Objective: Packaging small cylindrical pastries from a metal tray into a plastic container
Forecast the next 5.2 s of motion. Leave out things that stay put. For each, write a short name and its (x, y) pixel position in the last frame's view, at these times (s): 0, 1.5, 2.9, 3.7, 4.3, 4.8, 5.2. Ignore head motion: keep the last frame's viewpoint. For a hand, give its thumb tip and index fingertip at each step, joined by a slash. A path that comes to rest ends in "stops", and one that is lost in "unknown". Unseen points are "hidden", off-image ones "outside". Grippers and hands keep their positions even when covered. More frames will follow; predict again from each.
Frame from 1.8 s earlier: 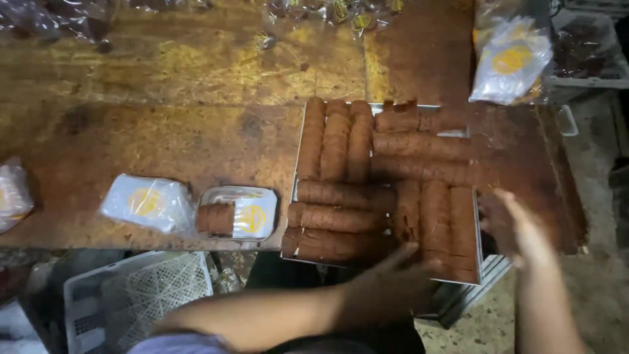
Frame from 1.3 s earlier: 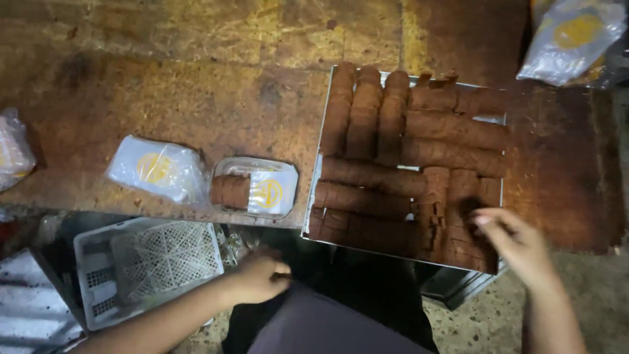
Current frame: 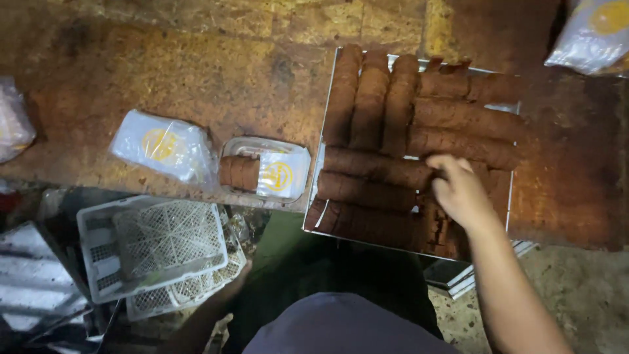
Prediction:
chocolate pastry slice: (429, 175) (369, 199) hidden hidden hidden hidden hidden
chocolate pastry slice: hidden hidden hidden hidden hidden (417, 178) (356, 191)
clear plastic bag with yellow logo: hidden (285, 180) (294, 171) (348, 175) (384, 280) hidden hidden
clear plastic bag with yellow logo: hidden hidden hidden (291, 178) (291, 178) (297, 176) (344, 182)
left hand: (260, 269)/(265, 268) (346, 217)/(363, 187) (317, 193)/(325, 176) (387, 216)/(407, 212) (334, 202)/(353, 179) (297, 185)/(297, 178) (342, 203)/(357, 175)
right hand: (441, 183)/(434, 162) (374, 217)/(391, 208) (379, 210)/(384, 199) (361, 220)/(350, 204) (390, 242)/(382, 236) (427, 194)/(421, 172) (360, 207)/(372, 194)

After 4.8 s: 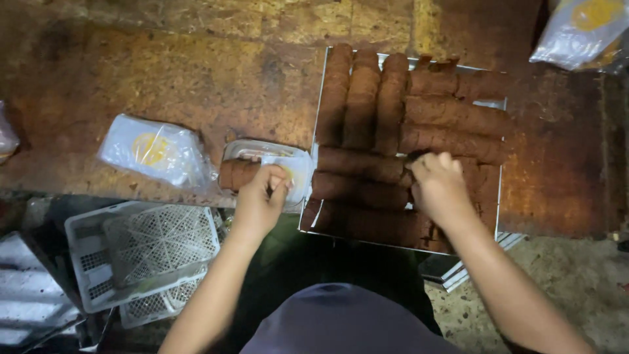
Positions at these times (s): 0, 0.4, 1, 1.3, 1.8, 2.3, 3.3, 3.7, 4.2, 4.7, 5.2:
chocolate pastry slice: (406, 172) (346, 188) hidden hidden hidden hidden hidden hidden hidden hidden hidden
chocolate pastry slice: hidden hidden hidden (399, 173) (350, 189) hidden hidden hidden hidden hidden hidden
chocolate pastry slice: hidden hidden hidden hidden hidden (383, 168) (346, 190) (348, 188) (359, 202) hidden hidden
chocolate pastry slice: hidden hidden hidden hidden hidden hidden (374, 168) (374, 168) (374, 168) (383, 163) (350, 187)
clear plastic bag with yellow logo: (287, 175) (334, 180) (407, 30) hidden hidden hidden hidden hidden hidden hidden hidden
clear plastic bag with yellow logo: hidden (280, 181) (281, 175) (283, 173) (329, 169) (381, 93) hidden hidden hidden hidden hidden
clear plastic bag with yellow logo: hidden hidden hidden hidden (278, 180) (278, 180) (332, 163) (332, 161) (337, 195) hidden hidden
clear plastic bag with yellow logo: hidden hidden hidden hidden hidden hidden hidden hidden (278, 183) (281, 174) (330, 159)
left hand: (288, 184)/(287, 177) (333, 201)/(347, 172) (300, 196)/(309, 182) (293, 186)/(296, 183) (338, 199)/(354, 170) (315, 191)/(318, 178) (340, 188)/(351, 163) (338, 190)/(349, 158) (363, 222)/(379, 201) (296, 183)/(298, 180) (344, 192)/(357, 167)
right hand: (416, 187)/(410, 166) (351, 204)/(362, 190) (418, 170)/(417, 138) (408, 186)/(410, 176) (358, 202)/(369, 189) (394, 165)/(407, 141) (352, 208)/(345, 168) (355, 199)/(348, 165) (380, 182)/(374, 175) (391, 169)/(398, 155) (348, 201)/(350, 180)

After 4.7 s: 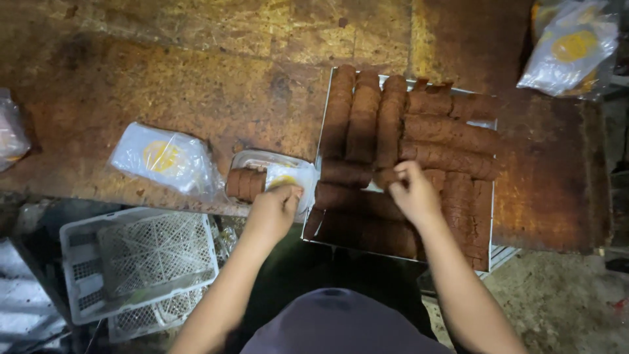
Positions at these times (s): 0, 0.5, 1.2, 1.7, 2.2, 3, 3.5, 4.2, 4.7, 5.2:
chocolate pastry slice: (386, 177) (358, 196) hidden hidden hidden hidden hidden hidden hidden hidden
chocolate pastry slice: (366, 175) (367, 175) (369, 175) (352, 196) (376, 207) hidden hidden hidden hidden hidden
chocolate pastry slice: hidden hidden hidden hidden hidden (371, 176) (365, 190) hidden hidden hidden
chocolate pastry slice: hidden hidden hidden hidden hidden (342, 172) (346, 176) (351, 181) (366, 191) hidden
clear plastic bag with yellow logo: (290, 183) (341, 168) hidden hidden hidden hidden hidden hidden hidden hidden
clear plastic bag with yellow logo: hidden (286, 189) (291, 179) (333, 175) (363, 181) hidden hidden hidden hidden hidden
clear plastic bag with yellow logo: hidden hidden hidden (285, 188) (285, 188) (290, 184) (345, 177) hidden hidden hidden
clear plastic bag with yellow logo: hidden hidden hidden hidden hidden hidden (286, 189) (293, 183) (358, 184) hidden
left hand: (303, 193)/(305, 190) (351, 201)/(364, 178) (308, 194)/(307, 197) (349, 212)/(358, 188) (364, 223)/(379, 209) (307, 202)/(319, 190) (352, 213)/(366, 193) (312, 202)/(322, 191) (355, 221)/(373, 209) (307, 197)/(305, 195)
right hand: (393, 183)/(400, 170) (354, 210)/(357, 191) (360, 182)/(374, 171) (355, 208)/(369, 197) (375, 195)/(386, 173) (369, 185)/(383, 167) (368, 198)/(366, 166) (353, 188)/(368, 167) (360, 195)/(361, 168) (324, 177)/(328, 161)

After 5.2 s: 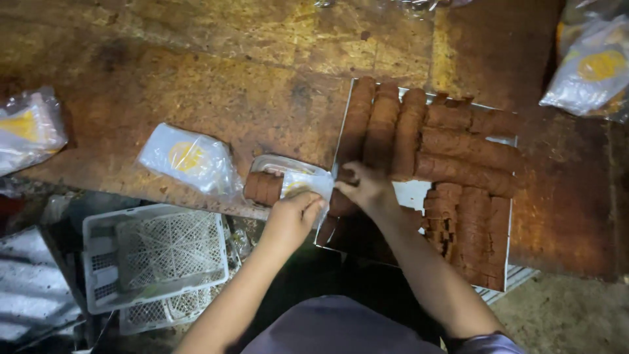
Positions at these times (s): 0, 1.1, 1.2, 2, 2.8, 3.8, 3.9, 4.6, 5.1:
chocolate pastry slice: (346, 177) (389, 206) (392, 216) hidden hidden hidden hidden hidden hidden
chocolate pastry slice: hidden hidden hidden hidden hidden (398, 215) (398, 215) (371, 205) hidden
clear plastic bag with yellow logo: (307, 190) (362, 186) (384, 214) hidden hidden hidden hidden hidden hidden
clear plastic bag with yellow logo: hidden (306, 194) (306, 194) (359, 205) hidden hidden hidden hidden hidden
clear plastic bag with yellow logo: hidden hidden hidden (305, 194) (307, 187) (477, 46) hidden hidden hidden
clear plastic bag with yellow logo: hidden hidden hidden hidden hidden (306, 186) (306, 185) (361, 184) hidden
left hand: (323, 203)/(322, 201) (367, 219)/(382, 199) (372, 237)/(389, 224) (361, 221)/(377, 196) (320, 207)/(319, 205) (325, 203)/(329, 199) (319, 205)/(318, 205) (363, 206)/(383, 186) (323, 208)/(324, 206)
right hand: (340, 184)/(346, 169) (370, 204)/(372, 196) (398, 203)/(388, 196) (389, 225)/(397, 202) (400, 227)/(404, 204) (429, 184)/(434, 167) (409, 222)/(390, 193) (367, 215)/(370, 194) (413, 215)/(403, 189)

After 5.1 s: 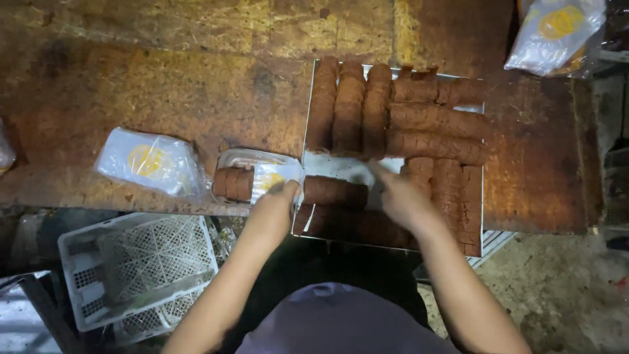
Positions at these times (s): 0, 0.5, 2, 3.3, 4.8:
chocolate pastry slice: (362, 196) (341, 194) hidden hidden hidden
clear plastic bag with yellow logo: (276, 181) (321, 190) hidden hidden hidden
clear plastic bag with yellow logo: hidden (274, 186) (325, 172) hidden hidden
clear plastic bag with yellow logo: hidden hidden (273, 187) (325, 177) hidden
clear plastic bag with yellow logo: hidden hidden hidden (274, 188) (363, 107)
left hand: (296, 199)/(297, 196) (325, 205)/(344, 183) (338, 202)/(350, 186) (339, 216)/(351, 195) (303, 201)/(312, 189)
right hand: (386, 194)/(373, 170) (350, 208)/(350, 196) (335, 200)/(339, 175) (341, 202)/(344, 177) (387, 165)/(398, 129)

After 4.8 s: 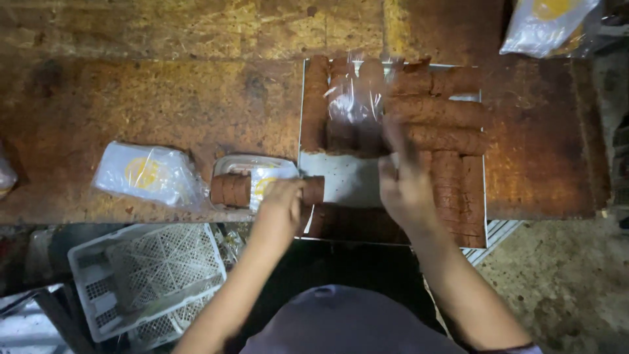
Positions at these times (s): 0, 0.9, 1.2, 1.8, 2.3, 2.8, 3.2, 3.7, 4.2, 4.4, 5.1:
chocolate pastry slice: (307, 190) (307, 190) (307, 190) (313, 169) hidden hidden hidden hidden hidden hidden hidden
chocolate pastry slice: hidden hidden hidden hidden hidden (304, 208) (319, 185) hidden hidden hidden hidden
chocolate pastry slice: hidden hidden hidden hidden hidden hidden hidden hidden (317, 193) (313, 177) (354, 181)
clear plastic bag with yellow logo: (272, 186) (309, 165) (356, 161) hidden hidden hidden hidden hidden hidden hidden hidden
clear plastic bag with yellow logo: hidden (268, 187) (268, 187) (272, 181) (335, 172) hidden hidden hidden hidden hidden hidden
clear plastic bag with yellow logo: hidden hidden hidden hidden (267, 187) (270, 184) (301, 179) (346, 170) hidden hidden hidden
clear plastic bag with yellow logo: hidden hidden hidden hidden hidden hidden hidden (269, 188) (274, 183) (278, 183) (333, 177)
left hand: (301, 199)/(309, 186) (315, 192)/(329, 169) (303, 199)/(308, 185) (294, 189)/(302, 178) (313, 199)/(325, 187) (283, 192)/(287, 188) (309, 192)/(323, 166) (316, 195)/(322, 181) (288, 193)/(288, 190) (297, 193)/(305, 180) (326, 210)/(335, 200)
right hand: (383, 158)/(391, 120) (321, 198)/(322, 181) (369, 164)/(362, 136) (319, 184)/(327, 159) (351, 159)/(341, 134) (306, 212)/(303, 201) (329, 199)/(328, 183) (364, 160)/(375, 120) (322, 203)/(318, 189) (319, 189)/(333, 164) (365, 169)/(357, 138)

